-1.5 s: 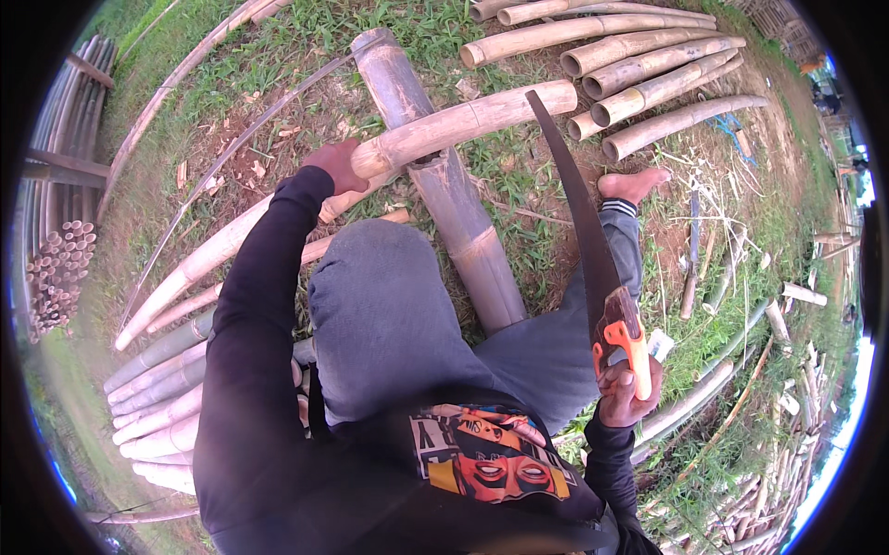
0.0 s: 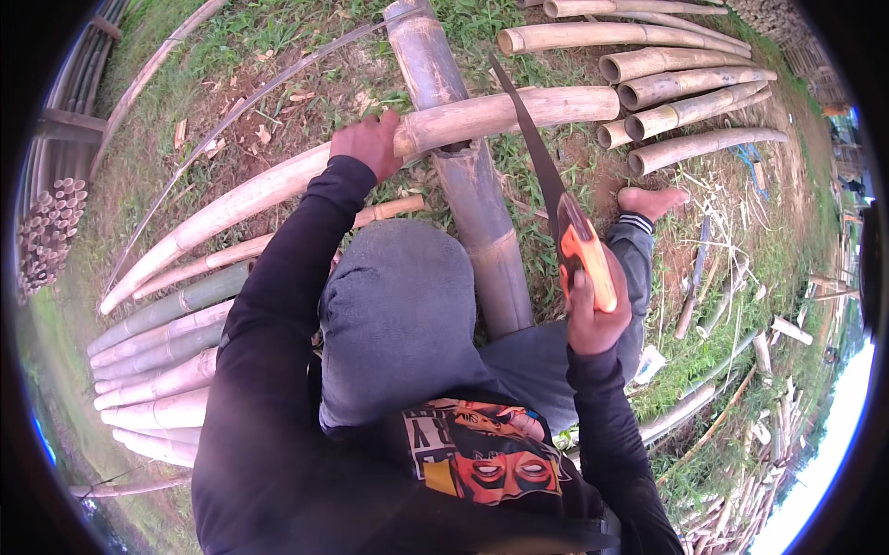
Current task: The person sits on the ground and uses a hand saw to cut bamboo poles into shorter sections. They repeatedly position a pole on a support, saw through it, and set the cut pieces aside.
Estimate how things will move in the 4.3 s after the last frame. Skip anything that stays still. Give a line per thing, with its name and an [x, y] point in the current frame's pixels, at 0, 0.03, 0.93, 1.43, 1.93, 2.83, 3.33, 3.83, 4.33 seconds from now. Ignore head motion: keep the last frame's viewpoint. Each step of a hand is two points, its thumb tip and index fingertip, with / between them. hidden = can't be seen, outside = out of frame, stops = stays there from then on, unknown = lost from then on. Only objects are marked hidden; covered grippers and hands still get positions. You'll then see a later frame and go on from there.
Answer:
hand saw with orange handle: [557, 201] [544, 163] [571, 242] [561, 225] [542, 170] [523, 113] [534, 152] [549, 211] [555, 239]
right hand: [578, 251]/[593, 223] [570, 217]/[584, 194] [595, 324]/[611, 294] [576, 299]/[585, 290] [556, 245]/[564, 241] [536, 169]/[542, 169] [550, 214]/[558, 215] [560, 273]/[567, 270] [563, 305]/[570, 298]

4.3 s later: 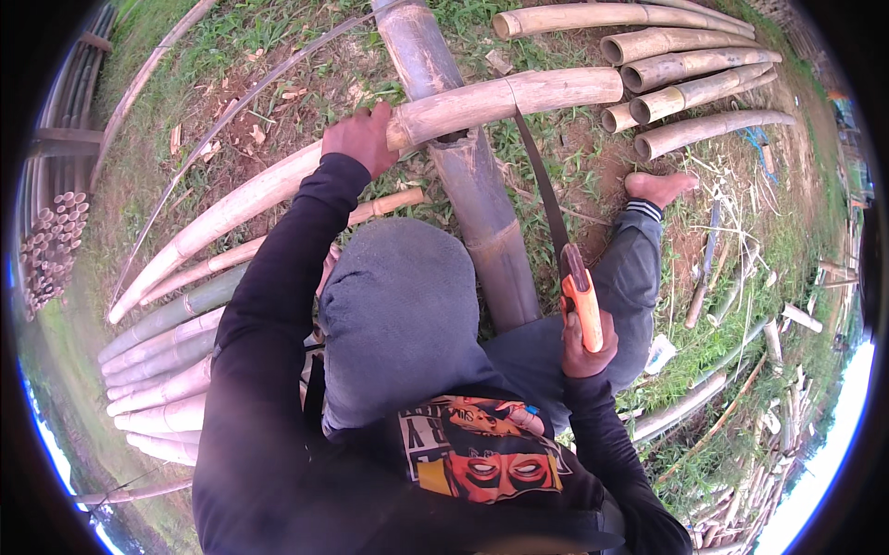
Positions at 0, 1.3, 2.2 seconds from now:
hand saw with orange handle: [560, 236] [518, 87] [556, 238]
right hand: [569, 305]/[576, 296] [527, 132]/[537, 138] [562, 307]/[571, 300]

